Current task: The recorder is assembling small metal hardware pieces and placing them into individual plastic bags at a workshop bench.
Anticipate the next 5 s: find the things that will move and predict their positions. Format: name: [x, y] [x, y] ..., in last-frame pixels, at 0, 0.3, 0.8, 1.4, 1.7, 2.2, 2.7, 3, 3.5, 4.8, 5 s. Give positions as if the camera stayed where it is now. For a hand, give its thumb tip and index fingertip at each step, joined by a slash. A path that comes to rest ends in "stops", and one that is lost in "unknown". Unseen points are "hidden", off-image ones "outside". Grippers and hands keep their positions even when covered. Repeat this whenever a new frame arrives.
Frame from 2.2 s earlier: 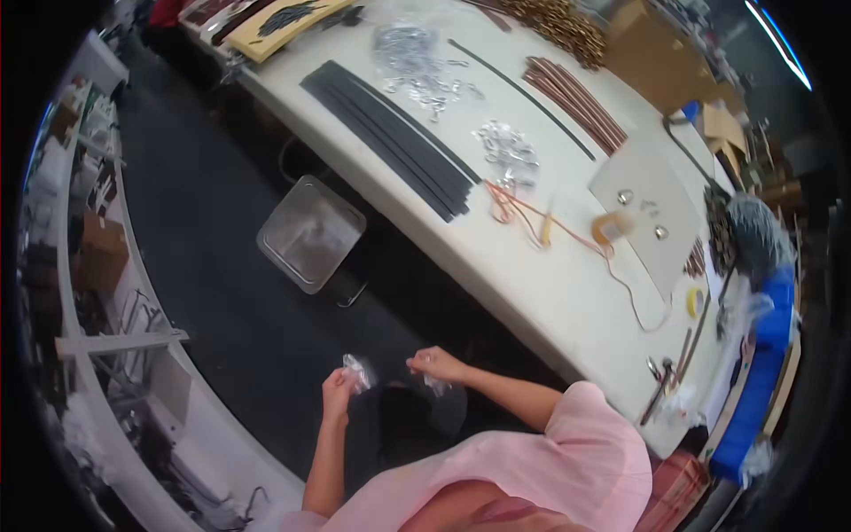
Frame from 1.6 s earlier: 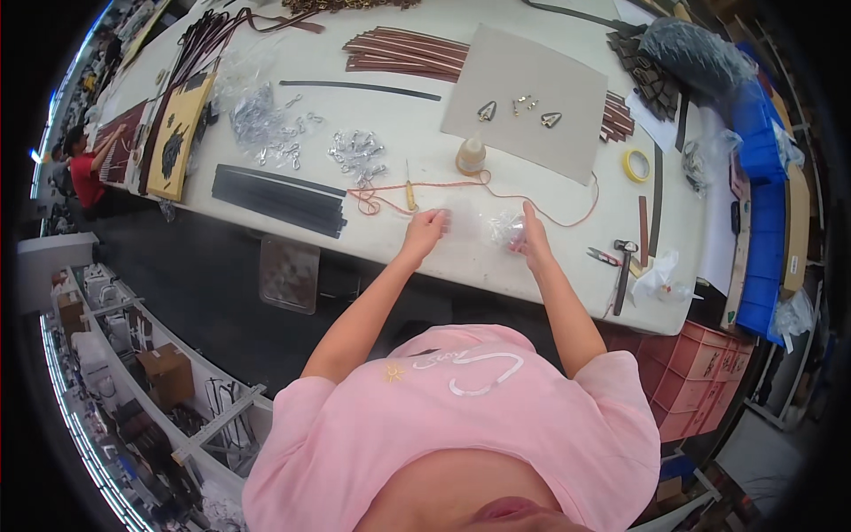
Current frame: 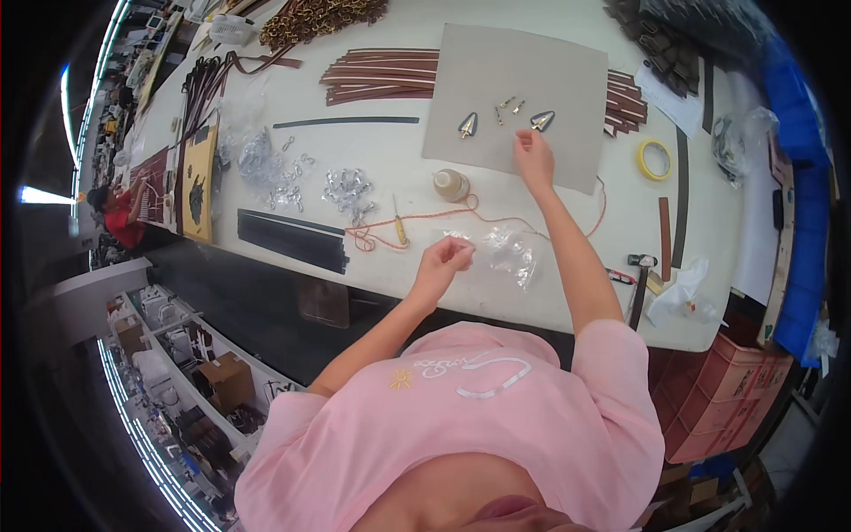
small clear plastic bag: [459, 253] [439, 293] [396, 238] [319, 278] [309, 277] [301, 269] [318, 274] [321, 282] [340, 294] [350, 284] [355, 281]
slim gold metal clip: [519, 106] [516, 107] [509, 151] [298, 280] [285, 290] [281, 281] [292, 274] [329, 242] [348, 267] [356, 267] [345, 274]
left hand: [472, 247]/[473, 248] [435, 276]/[436, 285] [387, 227]/[396, 229] [309, 268]/[322, 268] [310, 275]/[317, 267] [300, 265]/[318, 261] [304, 261]/[328, 261] [307, 272]/[324, 274] [331, 295]/[345, 290] [337, 274]/[355, 286] [341, 274]/[356, 282]
right hand: [512, 146]/[520, 144] [500, 123]/[511, 122] [517, 165]/[530, 163] [336, 281]/[327, 272] [317, 287]/[305, 281] [298, 274]/[291, 261] [293, 261]/[304, 250] [333, 219]/[343, 222] [368, 238]/[379, 252] [383, 240]/[394, 257] [371, 245]/[383, 261]

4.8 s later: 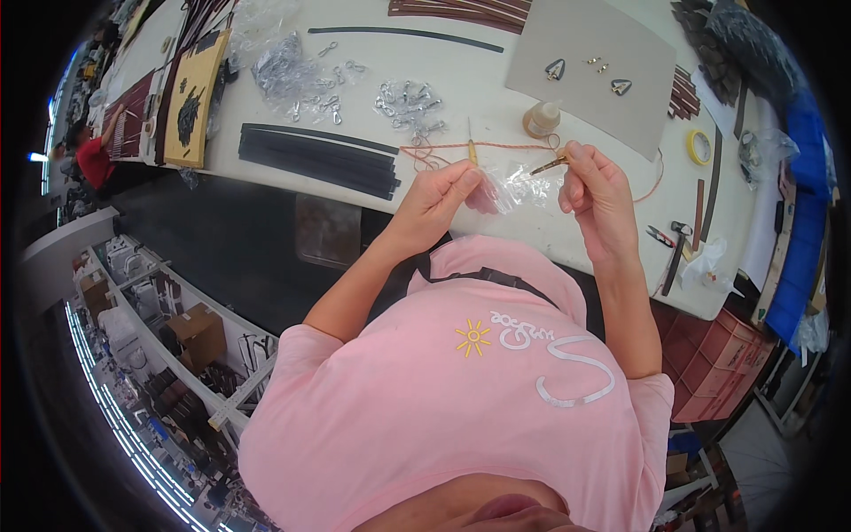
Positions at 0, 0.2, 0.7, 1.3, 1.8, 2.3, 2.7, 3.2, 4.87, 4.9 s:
small clear plastic bag: [485, 193] [496, 190] [518, 157] [522, 138] [530, 143] [549, 133] [580, 136] [601, 146] [562, 195] [567, 195]
slim gold metal clip: [548, 165] [541, 169] [523, 148] [527, 126] [532, 138] [547, 131] [583, 127] [601, 139] [561, 190] [564, 190]
left hand: [476, 176]/[485, 197] [484, 177]/[488, 193] [506, 154]/[520, 153] [505, 121]/[543, 125] [522, 119]/[554, 120] [530, 117]/[545, 113] [572, 163]/[576, 142] [594, 162]/[590, 149] [560, 176]/[564, 178] [560, 177]/[564, 180]
right hand: [572, 145]/[571, 167] [566, 145]/[566, 167] [537, 146]/[541, 145] [549, 143]/[548, 122] [549, 154]/[550, 139] [562, 154]/[571, 141] [601, 146]/[609, 139] [612, 152]/[621, 149] [582, 192]/[578, 186] [583, 192]/[579, 186]

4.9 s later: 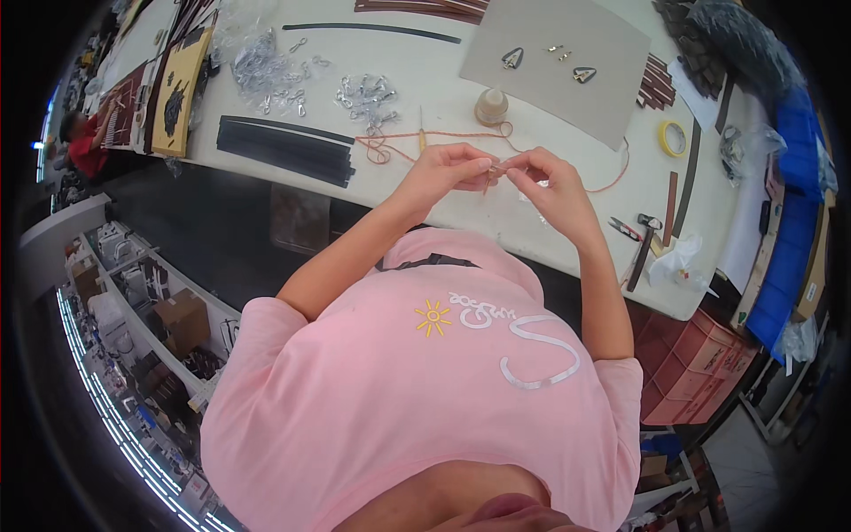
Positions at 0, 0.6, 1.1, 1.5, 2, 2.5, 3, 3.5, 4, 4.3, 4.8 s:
small clear plastic bag: [496, 180] [477, 178] [443, 169] [465, 119] [407, 131] [358, 147] [361, 141] [381, 142] [387, 138] [381, 139] [368, 124]
slim gold metal clip: [493, 174] [481, 155] [469, 138] [459, 124] [399, 135] [346, 149] [347, 141] [362, 148] hidden hidden hidden
slim gold metal clip: [555, 49] [555, 49] [561, 27] [578, 42] [427, 57] [336, 84] [347, 91] [368, 90] [387, 98] [375, 96] [408, 146]
left hand: [488, 161]/[496, 164] [460, 162]/[475, 162] [422, 156]/[438, 153] [433, 109]/[454, 106] [385, 104]/[411, 98] [340, 118]/[359, 114] [345, 115]/[361, 109] [363, 114]/[380, 117] [370, 123]/[384, 121] [364, 119]/[381, 115] [354, 104]/[370, 95]
right hand: [513, 175]/[510, 170] [570, 64]/[568, 61] [560, 26]/[562, 24] [580, 18]/[572, 10] [428, 41]/[444, 24] [336, 61]/[351, 42] [346, 66]/[365, 51] [375, 65]/[392, 54] [390, 68]/[406, 60] [378, 66]/[394, 57] [395, 127]/[394, 113]

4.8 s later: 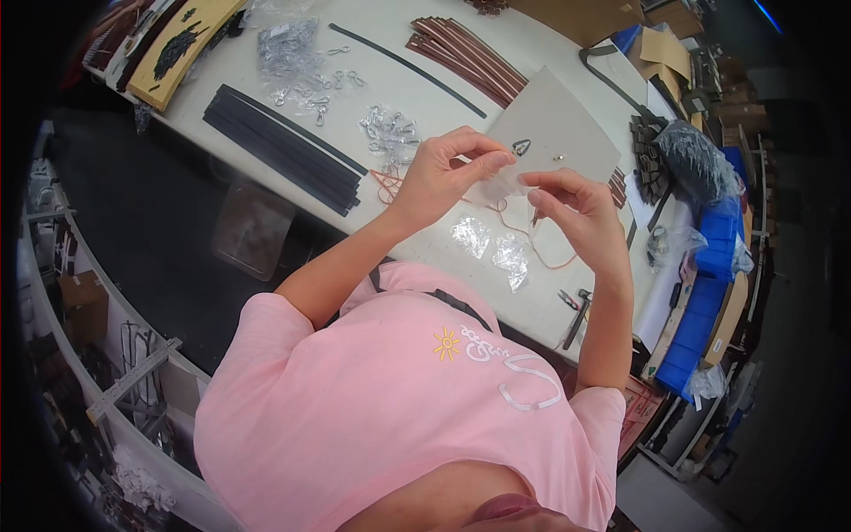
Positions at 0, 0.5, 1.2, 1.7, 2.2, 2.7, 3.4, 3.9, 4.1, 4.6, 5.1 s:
small clear plastic bag: [500, 182] [499, 192] [508, 194] [508, 202] [496, 207] [492, 229] [490, 248] [492, 249] [492, 249] [500, 250] [466, 261]
slim gold metal clip: hidden [485, 191] hidden hidden hidden hidden [491, 247] [499, 254] [500, 254] [505, 251] hidden
slim gold metal clip: [536, 215] [529, 219] [544, 179] [539, 183] [533, 238] [524, 258] [532, 273] [535, 276] [534, 276] [555, 284] [500, 287]
left hand: [500, 162]/[507, 160] [503, 178]/[500, 177] [504, 171]/[498, 185] [509, 180]/[502, 190] [503, 184]/[498, 193] [521, 219]/[515, 222] [528, 241]/[521, 242] [536, 238]/[527, 244] [532, 236]/[525, 238] [538, 241]/[529, 242] [495, 257]/[489, 256]
right hand: [530, 197]/[524, 184] [525, 199]/[526, 194] [558, 169]/[557, 155] [556, 172]/[556, 162] [537, 211]/[523, 208] [524, 233]/[517, 235] [535, 252]/[529, 255] [537, 255]/[533, 259] [539, 257]/[534, 261] [557, 259]/[550, 253] [497, 263]/[498, 264]

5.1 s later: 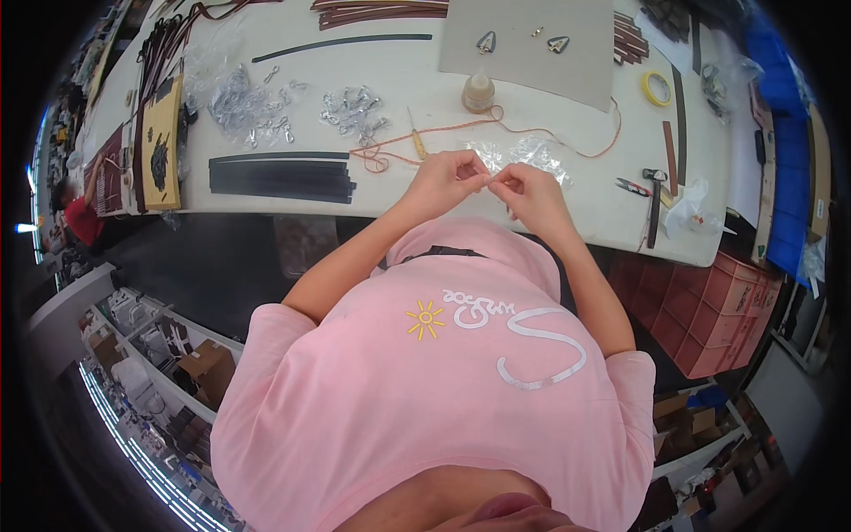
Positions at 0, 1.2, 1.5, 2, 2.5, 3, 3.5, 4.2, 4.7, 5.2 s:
small clear plastic bag: [487, 189] [529, 183] [532, 193] [547, 199] [557, 209] [590, 175] stops
small clear plastic bag: hidden hidden hidden hidden hidden hidden [550, 129] [481, 167] [460, 164] [451, 153]
slim gold metal clip: hidden [514, 181] [523, 190] [534, 201] [544, 212] [594, 177] hidden hidden hidden hidden
slim gold metal clip: [511, 210] [547, 205] [552, 209] [556, 217] [569, 223] [586, 210] [606, 195] [499, 185] [480, 129] [475, 123]
left hand: [488, 179]/[483, 180] [525, 169]/[521, 170] [533, 182]/[528, 180] [546, 191]/[543, 188] [556, 194]/[554, 193] [565, 142]/[563, 134] [559, 127]/[556, 124] [478, 152]/[478, 151] [448, 141]/[461, 144] [440, 137]/[454, 141]
right hand: [494, 185]/[499, 185] [542, 180]/[543, 181] [546, 185]/[546, 186] [553, 192]/[554, 193] [570, 199]/[569, 200] [610, 199]/[611, 192] [614, 176]/[607, 173] [492, 163]/[489, 161] [491, 112]/[480, 87] [485, 105]/[474, 81]

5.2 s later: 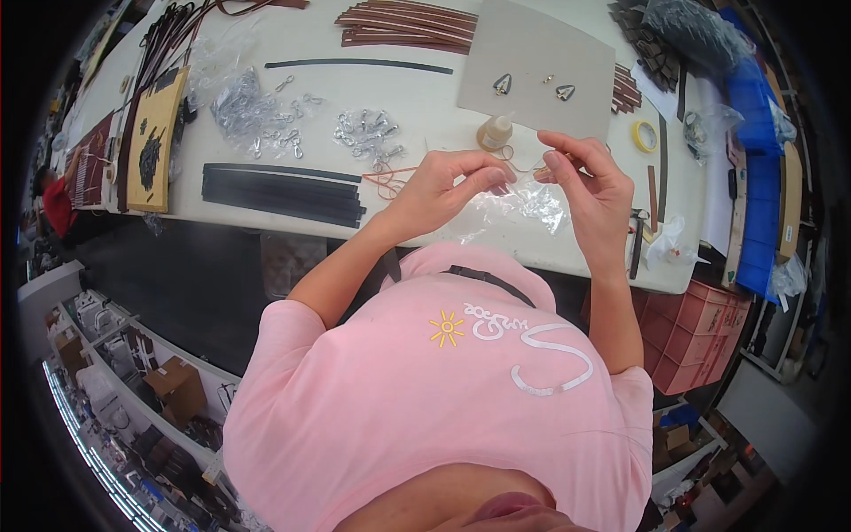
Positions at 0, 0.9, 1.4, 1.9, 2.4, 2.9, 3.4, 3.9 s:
small clear plastic bag: [504, 192] [507, 185] [513, 168] [513, 143] [495, 133] [503, 134] [509, 123] [519, 125]
slim gold metal clip: [541, 170] [520, 168] [521, 151] [522, 108] [496, 114] [501, 118] [511, 135] [529, 137]
left hand: [499, 176]/[506, 181] [503, 178]/[507, 171] [502, 147]/[520, 147] [503, 110]/[533, 105] [472, 94]/[508, 84] [482, 101]/[489, 93] [487, 88]/[493, 82] [501, 95]/[497, 89]
right hand: [552, 157]/[545, 135] [527, 167]/[514, 145] [541, 163]/[521, 128] [547, 126]/[535, 93] [512, 129]/[504, 101] [529, 126]/[522, 103] [530, 112]/[533, 91] [526, 98]/[530, 94]

